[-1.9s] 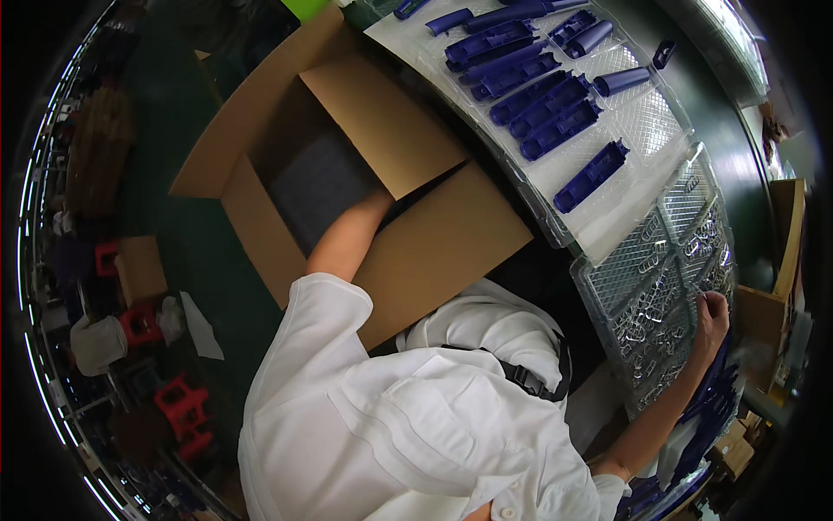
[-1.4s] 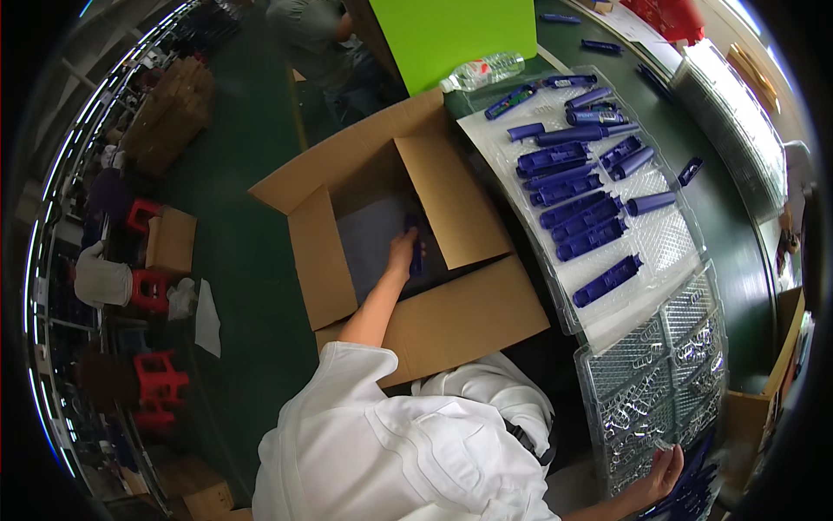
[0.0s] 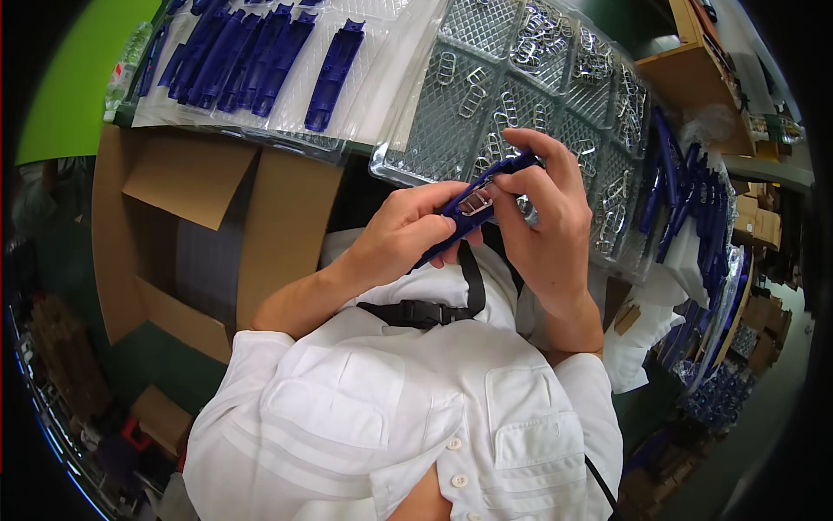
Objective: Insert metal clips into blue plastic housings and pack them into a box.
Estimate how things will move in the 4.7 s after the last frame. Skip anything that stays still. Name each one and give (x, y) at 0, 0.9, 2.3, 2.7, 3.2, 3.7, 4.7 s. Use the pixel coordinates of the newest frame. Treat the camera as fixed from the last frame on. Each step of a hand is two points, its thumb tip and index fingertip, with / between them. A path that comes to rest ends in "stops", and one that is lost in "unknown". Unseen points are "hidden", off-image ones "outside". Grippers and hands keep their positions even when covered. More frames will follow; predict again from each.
blue plastic half-shell without window: (333, 76) (333, 76) (333, 76) (333, 76) (333, 76) (333, 76) (335, 98)
blue plastic housing with window: (466, 212) (488, 173) (515, 202) (525, 201) (664, 233) (699, 190) hidden
chrome metal clip: (475, 202) (487, 182) (532, 196) (539, 195) (666, 226) hidden hidden
left hand: (448, 224)/(484, 201) (480, 186)/(472, 204) (485, 241)/(496, 178) (498, 247)/(508, 180) (460, 189)/(465, 128) (293, 83)/(286, 59) (325, 94)/(348, 93)
right hand: (503, 187)/(513, 181) (497, 175)/(512, 154) (546, 209)/(542, 149) (549, 201)/(534, 150) (653, 234)/(663, 219) (695, 188)/(706, 188) (510, 106)/(514, 91)

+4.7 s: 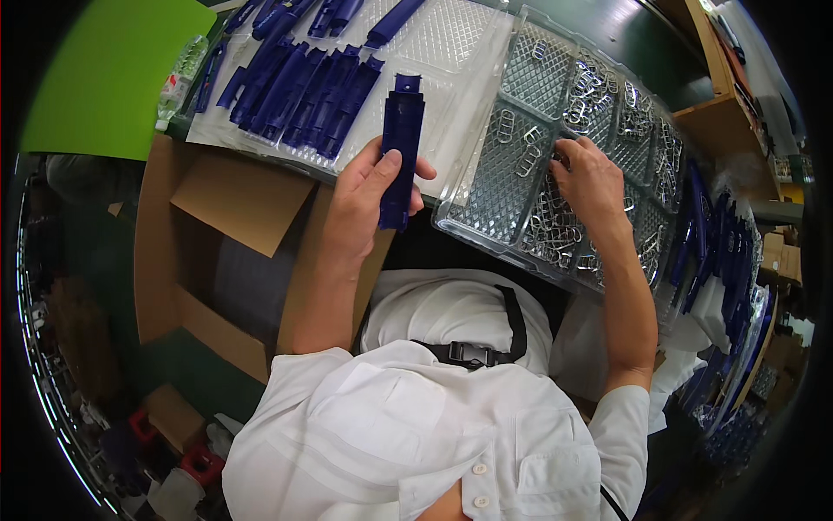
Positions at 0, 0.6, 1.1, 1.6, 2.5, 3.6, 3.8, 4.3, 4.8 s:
blue plastic half-shell without window: (401, 150) (394, 87) (397, 123) stops
blue plastic housing with window: hidden hidden hidden hidden (246, 264) (544, 272) (538, 269) (543, 270) (543, 251)
chrome metal clip: hidden hidden hidden hidden (584, 197) (556, 267) (547, 269) (543, 272) (539, 257)
left hand: (394, 148)/(413, 147) (389, 118)/(381, 89) (197, 261)/(197, 249) (244, 175)/(240, 166) (231, 243)/(230, 236) (520, 289)/(539, 260) (514, 289)/(532, 259) (527, 291)/(540, 268) (530, 260)/(526, 265)
right hand: (556, 162)/(560, 147) (583, 163)/(582, 146) (587, 163)/(579, 144) (588, 158)/(589, 147) (608, 193)/(605, 182) (580, 258)/(586, 251) (568, 258)/(575, 252) (561, 259)/(577, 233) (552, 255)/(572, 238)

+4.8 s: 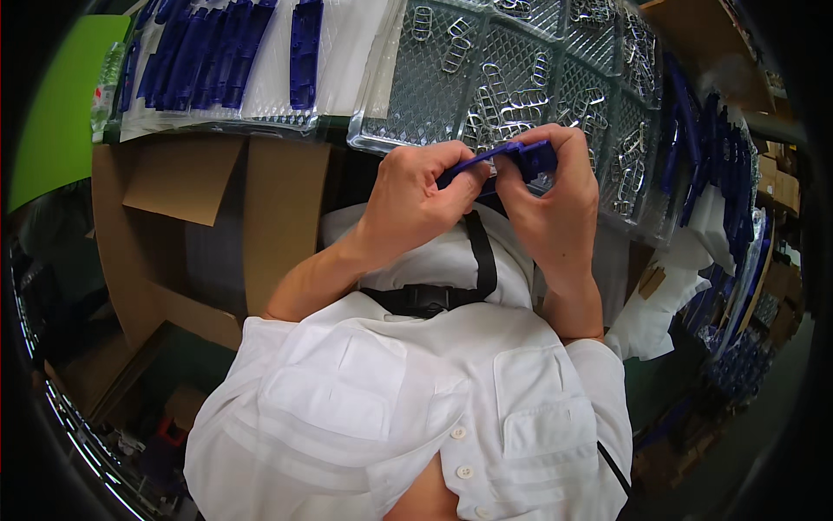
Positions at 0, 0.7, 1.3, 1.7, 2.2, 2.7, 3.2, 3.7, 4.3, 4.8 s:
blue plastic housing with window: (495, 159) (523, 201) (522, 178) (529, 166) (534, 158) (690, 183) (705, 127) hidden hidden hidden
chrome metal clip: (491, 167) (546, 207) (539, 175) (544, 159) (547, 148) (691, 171) hidden hidden hidden hidden
left hand: (481, 172)/(479, 179) (480, 233)/(495, 168) (488, 220)/(492, 157) (506, 225)/(500, 145) (508, 225)/(509, 141) (478, 191)/(501, 147) (470, 182)/(482, 165) (152, 247)/(145, 231) (157, 158)/(165, 147) (193, 204)/(198, 195)
right hand: (508, 162)/(528, 138) (553, 192)/(581, 158) (568, 171)/(580, 121) (561, 167)/(540, 110) (567, 153)/(536, 107) (684, 180)/(690, 166) (705, 127)/(721, 130) (609, 42)/(605, 23) (595, 21)/(595, 13) (652, 86)/(637, 80)

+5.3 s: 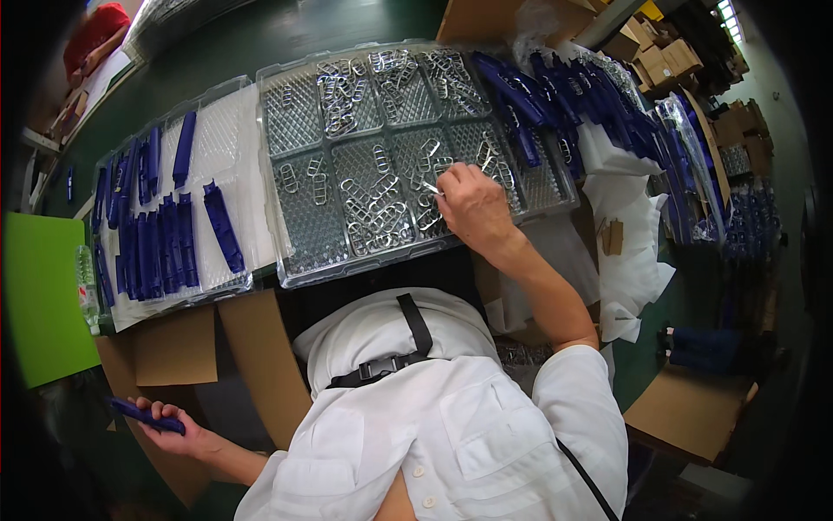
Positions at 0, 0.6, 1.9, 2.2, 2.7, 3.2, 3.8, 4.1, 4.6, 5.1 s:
blue plastic housing with window: (147, 415) (381, 258) (416, 240) (411, 244) (414, 245) (430, 286) (415, 272) (419, 270) (395, 245) (402, 231)
chrome metal clip: (431, 188) (432, 164) (401, 247) (400, 249) (405, 249) (416, 280) (407, 260) (413, 257) (387, 229) (393, 221)
left hand: (143, 418)/(132, 397) (326, 247)/(361, 233) (396, 269)/(410, 244) (394, 272)/(408, 251) (399, 257)/(408, 260) (387, 308)/(378, 258) (383, 292)/(363, 249) (392, 293)/(370, 253) (395, 273)/(358, 233) (375, 251)/(378, 227)
right hand: (444, 191)/(446, 185) (441, 187)/(440, 179) (420, 230)/(421, 225) (409, 228)/(420, 207) (414, 235)/(416, 217) (423, 277)/(430, 248) (413, 256)/(415, 225) (409, 234)/(412, 203) (414, 226)/(392, 188) (406, 215)/(381, 190)

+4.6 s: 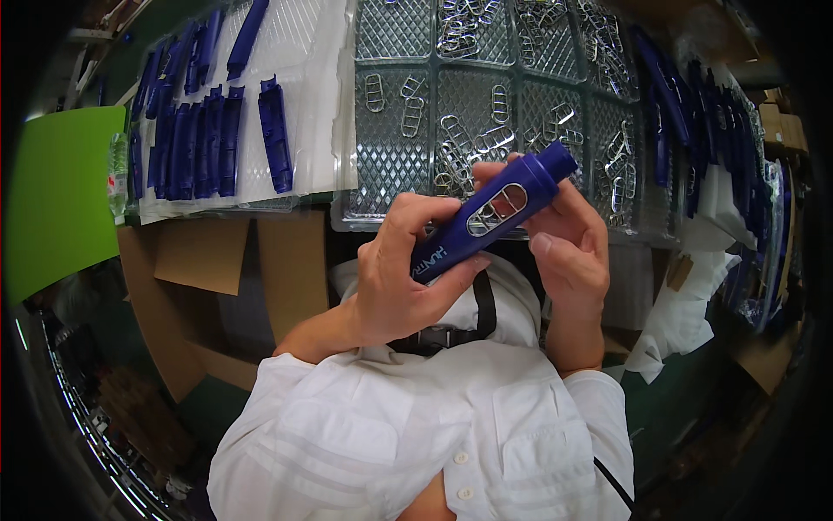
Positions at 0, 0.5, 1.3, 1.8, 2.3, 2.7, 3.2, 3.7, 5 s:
blue plastic housing with window: (488, 215) (503, 202) outside hidden hidden hidden outside stops
blue plastic housing with window: hidden hidden hidden hidden hidden hidden (198, 308) (456, 238) (486, 229)
chrome metal clip: hidden hidden hidden hidden hidden (574, 166) (554, 224) (538, 267) (487, 234)
left hand: (481, 261)/(456, 202) (470, 232)/(481, 195) outside (131, 333)/(127, 321) (152, 244)/(162, 225) (232, 218)/(240, 207) (189, 303)/(190, 289) (411, 224)/(464, 220) (481, 246)/(487, 236)
right hand: (536, 228)/(521, 160) (531, 208)/(506, 156) (560, 214)/(556, 173) (559, 37)/(559, 23) (594, 36)/(592, 18) (586, 159)/(587, 142) (566, 214)/(566, 197) (562, 253)/(570, 236) (505, 218)/(519, 194)

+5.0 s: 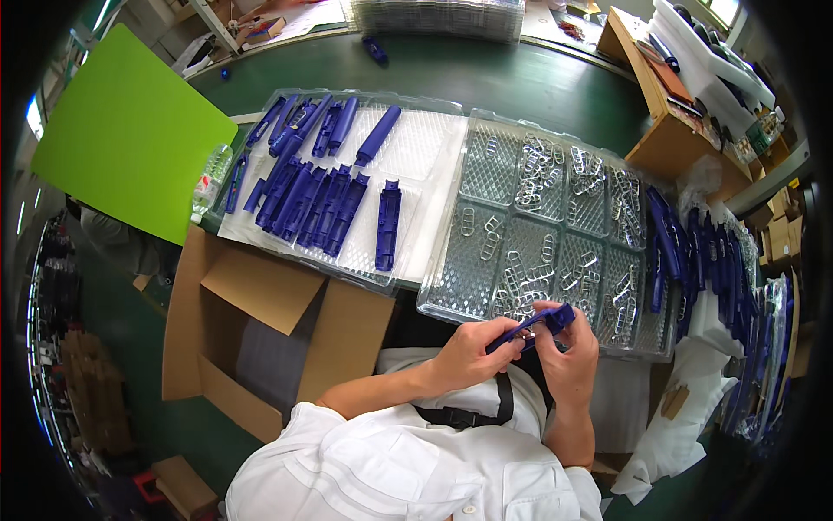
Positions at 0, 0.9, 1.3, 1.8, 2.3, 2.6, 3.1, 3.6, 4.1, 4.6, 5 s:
blue plastic housing with window: (526, 330) (534, 340) (538, 339) (538, 338) (551, 316) (572, 319) (574, 332) (557, 349) (555, 349) (542, 329) (539, 319)
chrome metal clip: (526, 333) (535, 343) (549, 343) (551, 339) (562, 314) (577, 316) (580, 326) (559, 341) (553, 341) (542, 336) (535, 319)
left hand: (520, 340)/(524, 336) (520, 355)/(529, 334) (498, 355)/(519, 319) (503, 352)/(519, 319) (519, 346)/(532, 301) (535, 380)/(549, 317) (542, 397)/(555, 332) (559, 336)/(556, 268) (551, 335)/(543, 275) (542, 338)/(525, 259) (543, 321)/(518, 245)
right hand: (540, 323)/(551, 308) (549, 332)/(560, 319) (555, 336)/(567, 314) (552, 335)/(563, 313) (575, 326)/(569, 280) (592, 323)/(571, 295) (594, 335)/(577, 304) (584, 340)/(550, 330) (584, 349)/(543, 339) (577, 338)/(541, 328) (573, 337)/(544, 325)

